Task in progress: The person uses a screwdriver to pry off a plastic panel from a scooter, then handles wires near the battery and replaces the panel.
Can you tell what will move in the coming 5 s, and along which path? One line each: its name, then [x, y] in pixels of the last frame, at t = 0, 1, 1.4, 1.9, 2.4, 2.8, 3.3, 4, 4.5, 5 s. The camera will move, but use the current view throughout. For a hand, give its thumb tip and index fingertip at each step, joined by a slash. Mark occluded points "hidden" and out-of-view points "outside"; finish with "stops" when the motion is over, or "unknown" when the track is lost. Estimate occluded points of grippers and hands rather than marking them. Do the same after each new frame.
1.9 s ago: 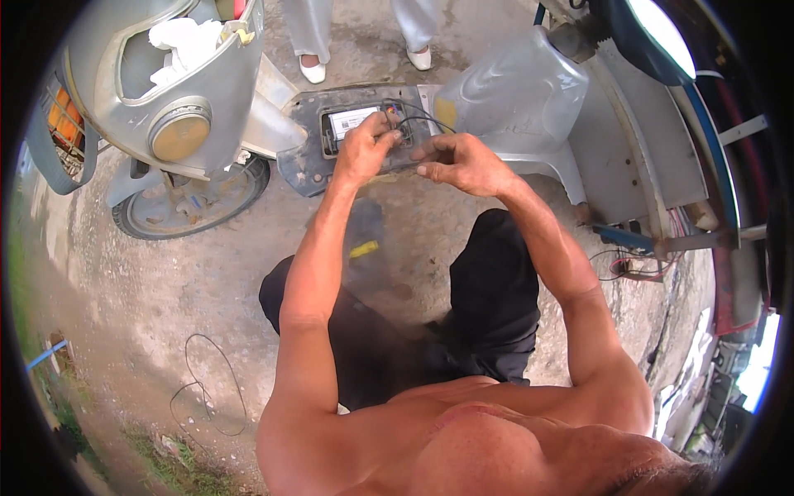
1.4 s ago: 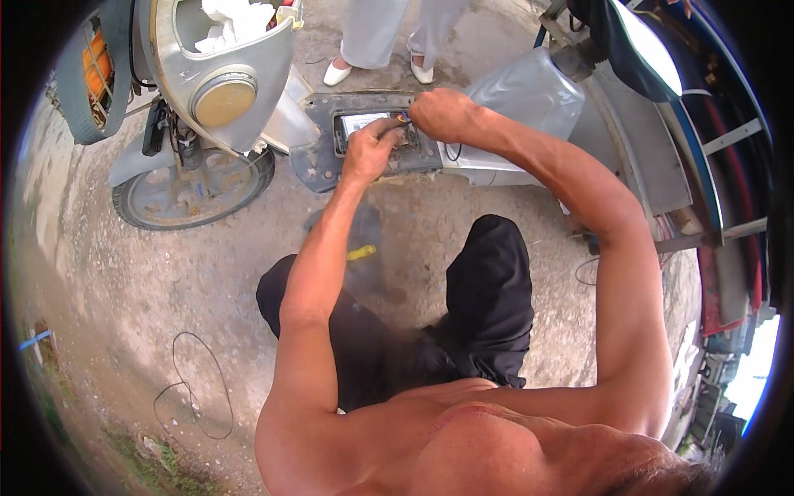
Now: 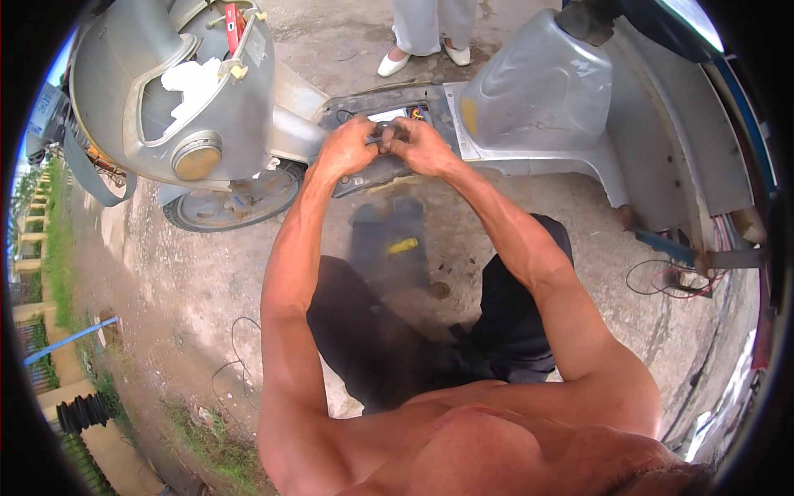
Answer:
black electrical cable: [377, 135] [389, 132] [393, 139] [390, 140] [379, 129] [372, 128] [370, 119] [384, 141] [397, 144] [406, 140]
left hand: [371, 140]/[376, 126] [376, 132]/[377, 123] [379, 135]/[376, 131] [369, 142]/[371, 135] [365, 130]/[370, 126] [355, 115]/[353, 116] [352, 104]/[351, 108] [371, 139]/[372, 131] [380, 149]/[387, 141] [387, 155]/[396, 145]
right hand: [386, 143]/[385, 142] [389, 139]/[391, 141] [389, 130]/[391, 125] [388, 139]/[390, 131] [382, 136]/[391, 128] [384, 142]/[390, 126] [386, 144]/[388, 120] [387, 153]/[386, 137] [409, 150]/[412, 137] [420, 143]/[418, 132]

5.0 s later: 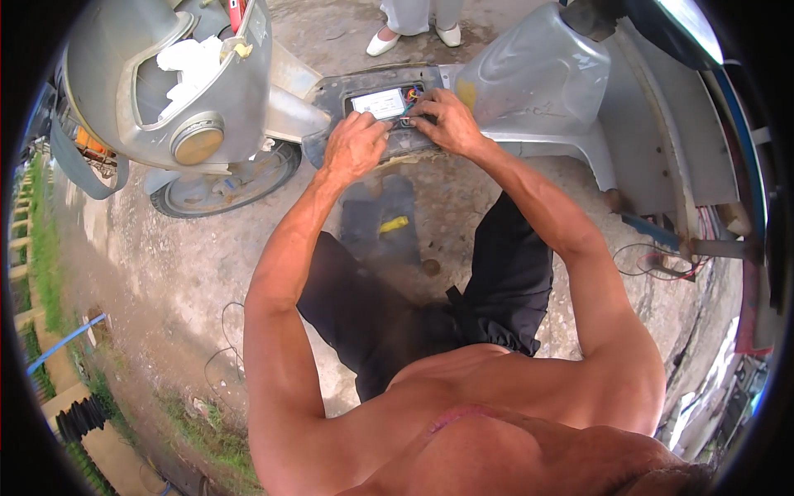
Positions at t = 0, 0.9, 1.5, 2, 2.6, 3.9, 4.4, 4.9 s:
black electrical cable: [399, 122] [384, 127] stops
rectangular dark plastic cover panel: [361, 226] [361, 226] [361, 226] [371, 226] [392, 207] [438, 204] [435, 244] [433, 261]
yellow-handled screwdriver: [392, 224] [392, 224] [392, 224] [392, 224] [392, 224] [392, 224] [392, 224] [415, 233]
gray notched rubber floor mat: [388, 217] [388, 217] [388, 217] [388, 217] [388, 217] [383, 223] [403, 199] [417, 205]
left hand: [380, 137]/[389, 126] [367, 150]/[365, 140] [331, 201]/[325, 199] [362, 220]/[356, 221] [380, 219]/[380, 215] [360, 233]/[359, 236] [385, 227]/[382, 226] [401, 222]/[393, 226]
right hand: [413, 124]/[411, 114] [403, 122]/[408, 114] [401, 120]/[410, 111] [408, 116]/[416, 111] [423, 191]/[422, 181] [449, 196]/[449, 197] [439, 227]/[435, 223] [430, 248]/[431, 246]

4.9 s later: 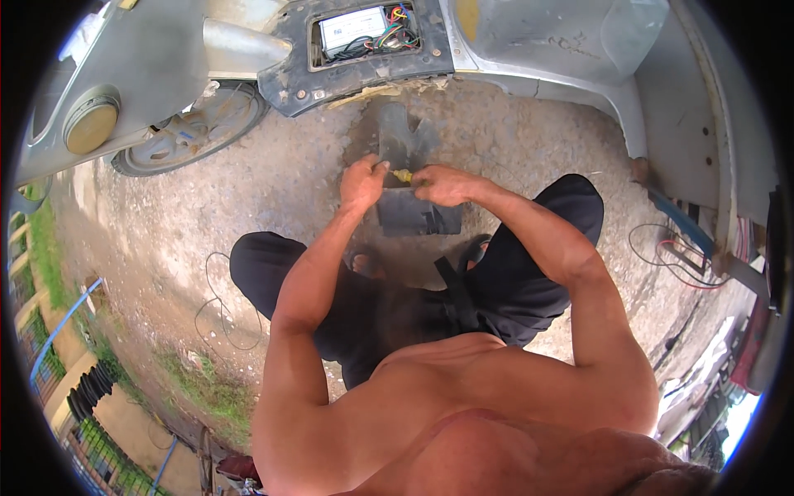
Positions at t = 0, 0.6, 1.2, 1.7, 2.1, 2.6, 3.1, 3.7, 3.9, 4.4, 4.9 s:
rectangular dark plastic cover panel: [419, 213] [401, 211] [402, 222] [424, 187] [421, 153] [415, 145] [374, 159] [347, 27] [351, 25] [358, 19] [362, 19]
yellow-handled screwdriver: [402, 176] [393, 172] [399, 180] [431, 150] [439, 124] hidden hidden [488, 48] [499, 54] [388, 44] [383, 53]
gray notched rubber floor mat: [402, 145] [400, 138] [396, 143] [338, 146] [354, 138] [349, 163] stops
left hand: [387, 163]/[378, 166] [380, 155]/[378, 153] [375, 153]/[363, 162] [314, 140]/[314, 142] [354, 150]/[355, 149] [340, 167]/[329, 166] [300, 159]/[304, 146] [283, 60]/[281, 51] [296, 48]/[289, 42] [308, 48]/[297, 42] [311, 56]/[300, 48]
right hand: [418, 195]/[420, 191] [403, 194]/[410, 193] [406, 209]/[410, 202] [435, 178]/[436, 182] [440, 134]/[433, 141] [436, 121]/[429, 124] [439, 155]/[427, 143] [497, 77]/[489, 69] [494, 74]/[487, 66] [401, 55]/[403, 36] [398, 61]/[401, 38]

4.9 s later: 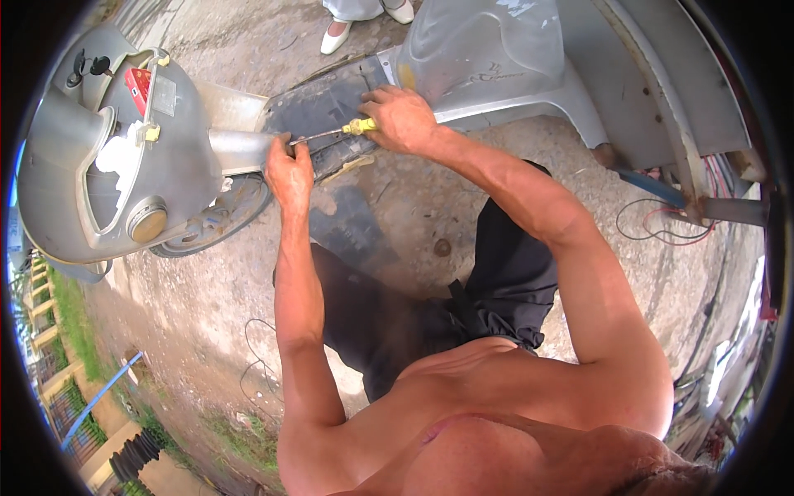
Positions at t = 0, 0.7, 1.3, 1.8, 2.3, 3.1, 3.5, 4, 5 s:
rectangular dark plastic cover panel: [324, 114] [344, 110] [351, 106] [352, 105] [351, 109] [322, 121] [328, 125] [315, 122] [324, 123]
yellow-handled screwdriver: [356, 126] [356, 130] [379, 132] [378, 137] [402, 85] [347, 71] [336, 75] [338, 77] [333, 96]
left hand: [300, 142]/[289, 136] [363, 120]/[351, 85] [354, 135]/[349, 88] [352, 134]/[351, 88] [363, 127]/[356, 87] [306, 107]/[310, 97] [323, 123]/[322, 110] [355, 164]/[340, 142] [329, 124]/[313, 106]
right hand: [368, 132]/[365, 111] [367, 134]/[369, 110] [375, 139]/[378, 127] [376, 142]/[380, 130] [376, 99]/[373, 97] [321, 82]/[330, 83] [317, 88]/[327, 86] [318, 90]/[328, 87] [343, 118]/[341, 94]

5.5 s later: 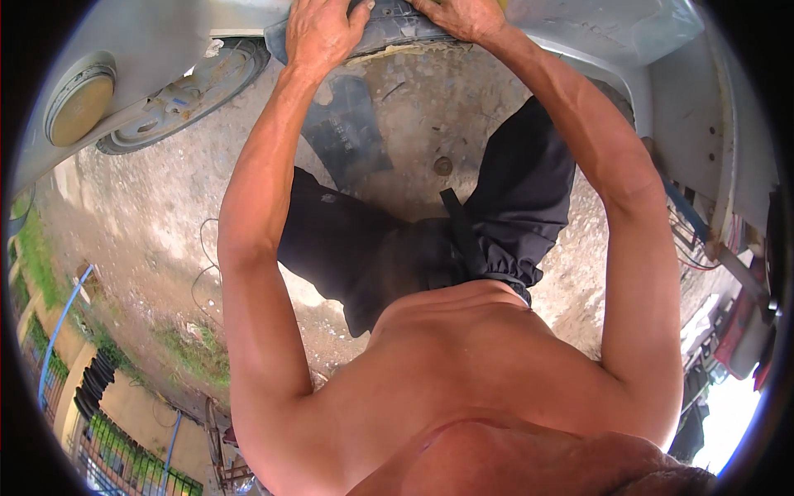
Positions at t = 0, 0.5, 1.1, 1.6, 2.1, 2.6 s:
rectangular dark plastic cover panel: [391, 7] outside stops
gray notched rubber floor mat: [346, 129] [343, 128] [354, 136] [306, 163] [333, 92] [363, 77]
left hand: [365, 7]/outside [329, 137]/[322, 147] [336, 134]/[329, 128] [273, 190]/[272, 164] [286, 139]/[303, 102] [324, 113]/[342, 93]

